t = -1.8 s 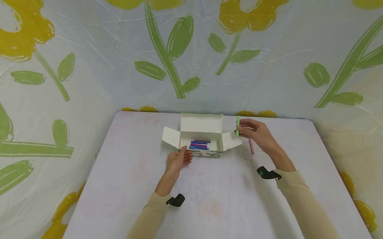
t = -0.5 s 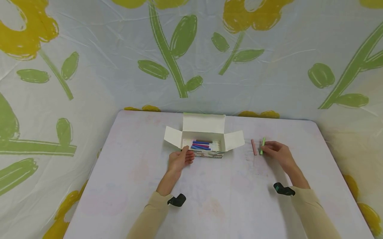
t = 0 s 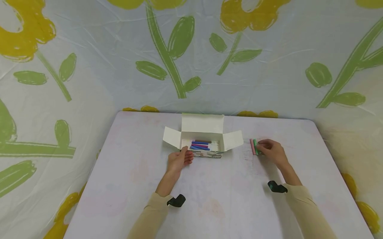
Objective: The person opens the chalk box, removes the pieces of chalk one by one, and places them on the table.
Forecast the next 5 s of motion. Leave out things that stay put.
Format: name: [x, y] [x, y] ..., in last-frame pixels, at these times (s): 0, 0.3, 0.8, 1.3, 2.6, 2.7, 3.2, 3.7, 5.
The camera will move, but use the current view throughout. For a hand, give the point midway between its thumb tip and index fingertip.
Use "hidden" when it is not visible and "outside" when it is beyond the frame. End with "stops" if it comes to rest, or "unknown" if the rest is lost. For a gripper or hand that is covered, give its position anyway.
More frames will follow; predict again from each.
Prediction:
light blue chalk stick: [200, 146] [200, 146] [200, 146] [200, 146] [200, 146] [200, 146] [195, 146] [194, 145] [213, 133]
right hand: [265, 144] [263, 137] [255, 126] [237, 123] [203, 145] [202, 145] [199, 147] [199, 149] [220, 129]

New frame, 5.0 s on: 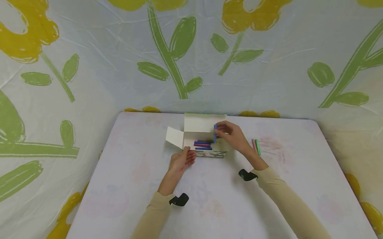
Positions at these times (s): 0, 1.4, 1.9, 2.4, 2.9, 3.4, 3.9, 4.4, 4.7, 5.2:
light blue chalk stick: [215, 133] [260, 132] [268, 143] [264, 148] [261, 148] stops
right hand: [221, 129] [269, 128] [277, 139] [271, 143] [270, 140] [265, 130] [249, 124] [230, 129] [219, 135] [210, 144]

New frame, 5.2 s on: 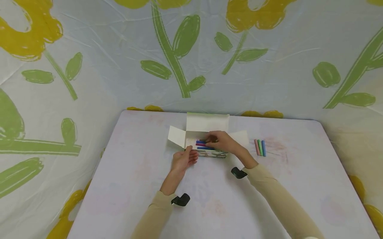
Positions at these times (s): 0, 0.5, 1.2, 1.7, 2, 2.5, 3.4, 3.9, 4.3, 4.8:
dark blue chalk stick: [206, 148] [206, 148] [203, 148] [203, 148] [206, 144] [215, 137] [242, 127] [259, 130] [267, 138] [271, 145]
right hand: [212, 143] [211, 148] [211, 149] [211, 148] [211, 145] [220, 137] [249, 126] [267, 129] [275, 137] [278, 144]

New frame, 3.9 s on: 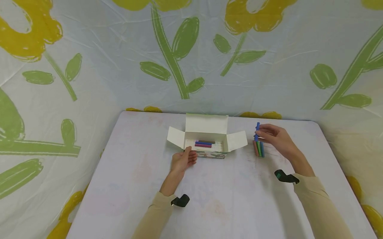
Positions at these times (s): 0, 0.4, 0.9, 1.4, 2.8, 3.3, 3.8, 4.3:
dark blue chalk stick: [257, 131] [265, 139] [270, 146] [266, 149] hidden [267, 149] stops
right hand: [265, 130] [273, 138] [276, 145] [274, 147] [241, 127] [219, 137] [210, 147] [209, 150]

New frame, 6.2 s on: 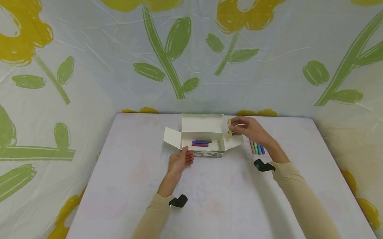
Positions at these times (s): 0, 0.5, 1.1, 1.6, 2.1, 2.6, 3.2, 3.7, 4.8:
yellow chalk stick: [230, 128] [246, 124] [262, 132] [267, 142] [265, 146] stops
right hand: [236, 126] [252, 123] [269, 130] [274, 140] [272, 143] [269, 133] [255, 126] [238, 126] [208, 146]

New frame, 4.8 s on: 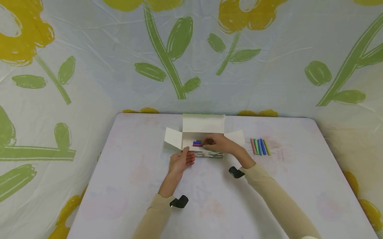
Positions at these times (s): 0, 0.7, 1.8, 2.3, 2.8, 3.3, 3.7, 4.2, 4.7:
mint green chalk stick: hidden hidden [208, 140] [223, 133] [240, 125] [251, 131] [252, 144] [246, 157] [246, 159]
right hand: [209, 146] [208, 151] [215, 142] [230, 134] [247, 127] [258, 132] [258, 146] [254, 158] [254, 161]

